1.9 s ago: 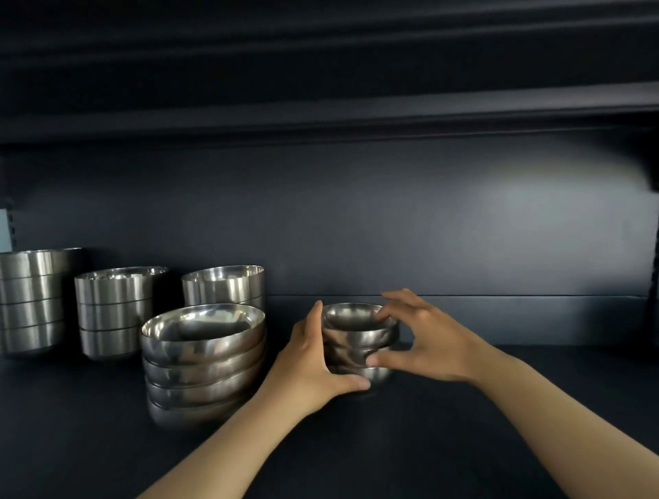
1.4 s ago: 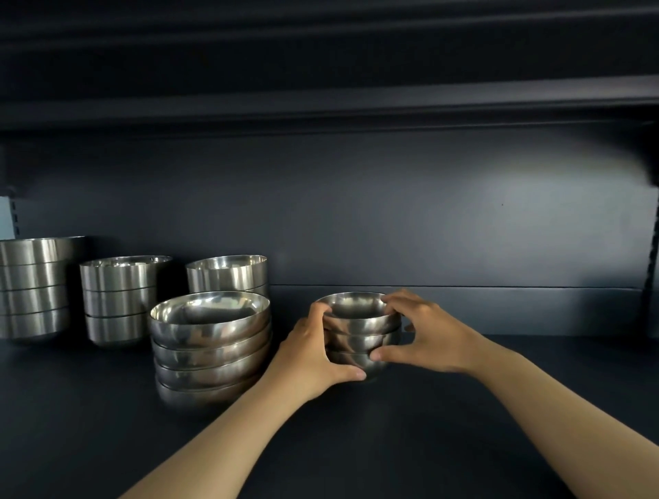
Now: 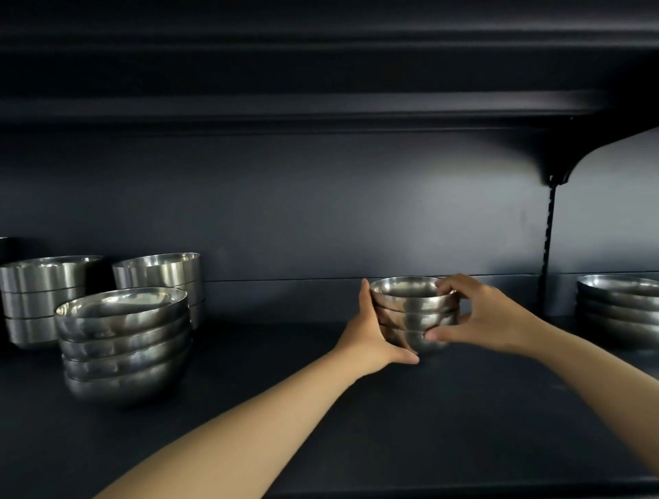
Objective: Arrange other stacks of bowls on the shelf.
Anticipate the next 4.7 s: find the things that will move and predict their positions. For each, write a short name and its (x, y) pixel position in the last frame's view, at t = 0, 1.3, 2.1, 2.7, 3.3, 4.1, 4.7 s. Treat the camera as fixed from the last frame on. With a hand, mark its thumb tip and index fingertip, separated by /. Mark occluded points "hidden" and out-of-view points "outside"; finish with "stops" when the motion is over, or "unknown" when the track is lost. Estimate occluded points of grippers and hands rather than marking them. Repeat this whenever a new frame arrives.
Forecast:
stack of three steel bowls: (415, 313) (425, 322) stops
stack of four steel bowls: (125, 344) (129, 345) (194, 332) (253, 304) stops
left hand: (419, 359)/(361, 276) (91, 365)/(76, 282) (171, 385)/(175, 318) (240, 342)/(238, 301) (239, 334)/(233, 300) (225, 324)/(213, 312) (409, 352)/(356, 317)
right hand: (426, 339)/(430, 300) (92, 349)/(126, 304) (160, 351)/(198, 294) (236, 311)/(259, 274) (248, 293)/(272, 268) (263, 308)/(283, 269) (456, 309)/(459, 264)

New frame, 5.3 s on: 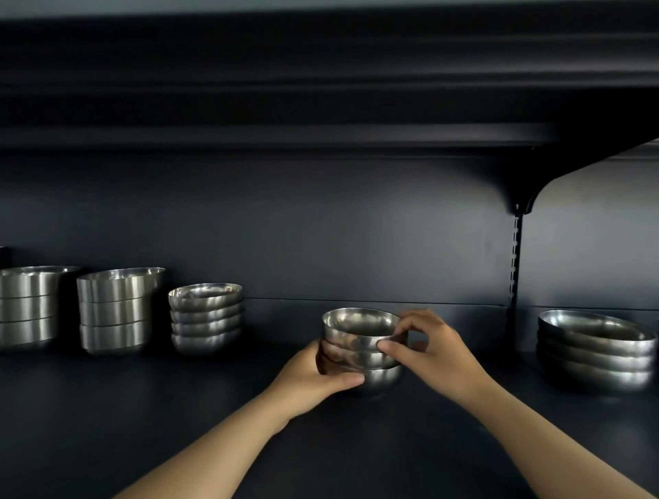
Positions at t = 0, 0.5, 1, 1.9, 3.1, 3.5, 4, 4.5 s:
stack of three steel bowls: (362, 350) (365, 349) (305, 314) (300, 326) stops
left hand: (364, 382)/(350, 351) (364, 393)/(350, 352) (300, 350)/(293, 323) (294, 353)/(282, 332) (581, 407)/(514, 363) (612, 387)/(539, 347) (624, 385)/(586, 350) (620, 387)/(585, 349)
right hand: (378, 346)/(393, 344) (371, 373)/(384, 327) (305, 332)/(323, 295) (297, 339)/(318, 304) outside/(648, 359) outside/(642, 314) (652, 357)/(634, 323) (638, 364)/(615, 315)

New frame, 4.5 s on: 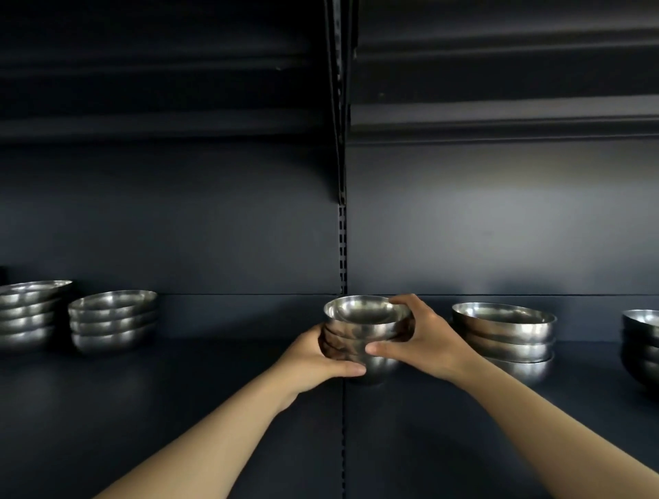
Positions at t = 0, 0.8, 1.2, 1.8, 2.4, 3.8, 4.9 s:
stack of three steel bowls: (366, 334) (225, 327) (225, 324) (220, 324) (211, 320) stops
left hand: (363, 373)/(354, 336) (205, 362)/(206, 330) (202, 352)/(196, 320) (199, 347)/(197, 327) (194, 333)/(173, 305) (518, 382)/(478, 305) (518, 389)/(487, 355)
right hand: (365, 349)/(381, 301) (199, 336)/(226, 294) (209, 333)/(237, 295) (212, 332)/(234, 295) (248, 334)/(269, 301) (594, 366)/(579, 310) (529, 340)/(521, 307)

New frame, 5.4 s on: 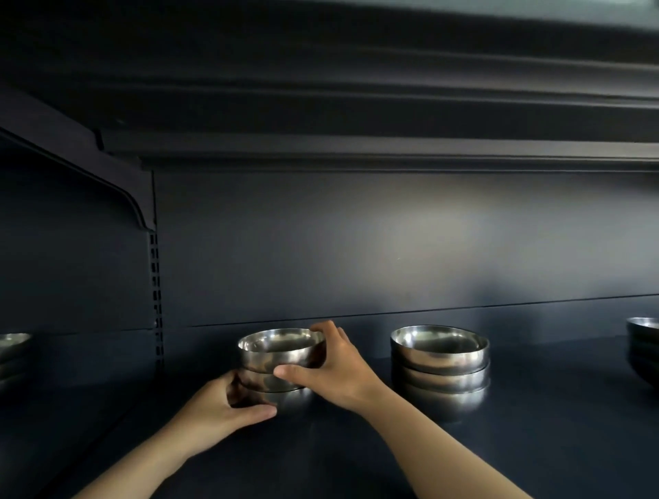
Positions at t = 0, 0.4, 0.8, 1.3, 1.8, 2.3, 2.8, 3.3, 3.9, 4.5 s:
stack of three steel bowls: (280, 368) (280, 370) (181, 333) (92, 357) (88, 371) (92, 369) stops
left hand: (272, 415)/(267, 386) (269, 419)/(264, 389) (154, 381)/(163, 351) (60, 407)/(73, 377) (61, 416)/(68, 389) (69, 412)/(73, 390) (68, 416)/(72, 392) (85, 402)/(83, 385) (262, 415)/(232, 372) (370, 384)/(336, 344)
right hand: (276, 371)/(301, 329) (272, 371)/(298, 331) (155, 335)/(204, 293) (52, 360)/(112, 321) (49, 374)/(108, 331) (56, 379)/(109, 334) (60, 380)/(112, 334) (85, 377)/(132, 324) (281, 381)/(291, 346) (407, 347)/(400, 315)

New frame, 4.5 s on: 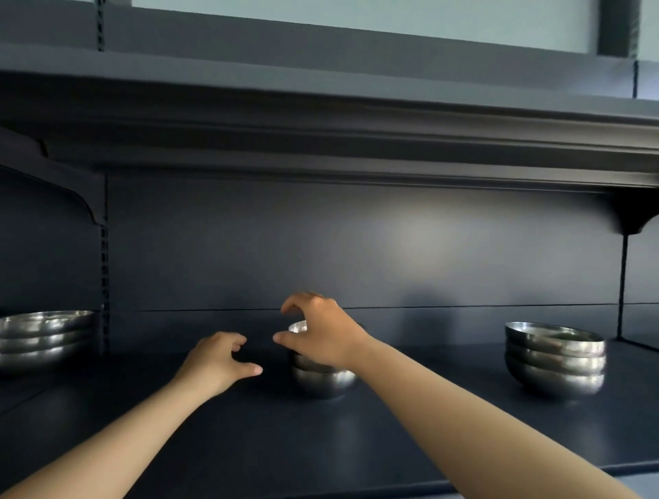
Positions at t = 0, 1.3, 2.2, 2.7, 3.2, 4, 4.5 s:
stack of three steel bowls: (324, 362) (296, 348) (137, 340) (142, 340) stops
left hand: (261, 364)/(244, 330) (284, 391)/(285, 350) (106, 383)/(124, 349) (119, 378)/(122, 352) (121, 374)/(123, 352) (176, 389)/(159, 352) (263, 387)/(238, 344)
right hand: (274, 331)/(281, 306) (291, 350)/(304, 318) (105, 350)/(139, 310) (115, 347)/(151, 313) (121, 346)/(155, 313) (208, 376)/(232, 350) (289, 382)/(303, 350)

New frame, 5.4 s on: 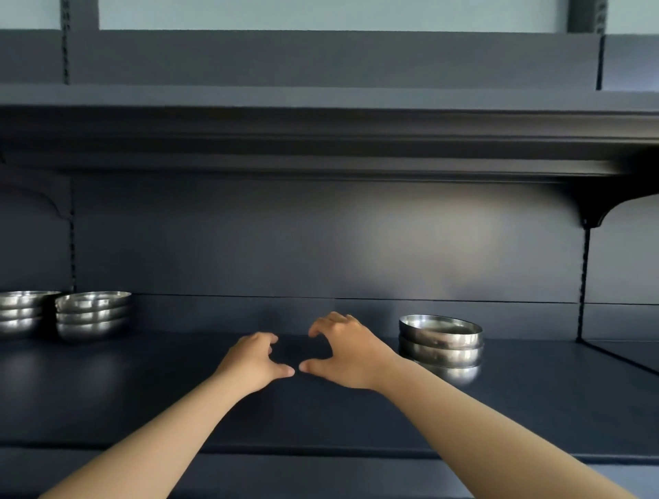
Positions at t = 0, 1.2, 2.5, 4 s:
stack of three steel bowls: (441, 348) (427, 352) (348, 337) (173, 323)
left hand: (295, 368)/(275, 332) (433, 374)/(396, 312) (354, 379)/(337, 326) (136, 351)/(154, 312)
right hand: (298, 361)/(307, 327) (455, 350)/(447, 316) (359, 353)/(367, 323) (129, 325)/(154, 303)

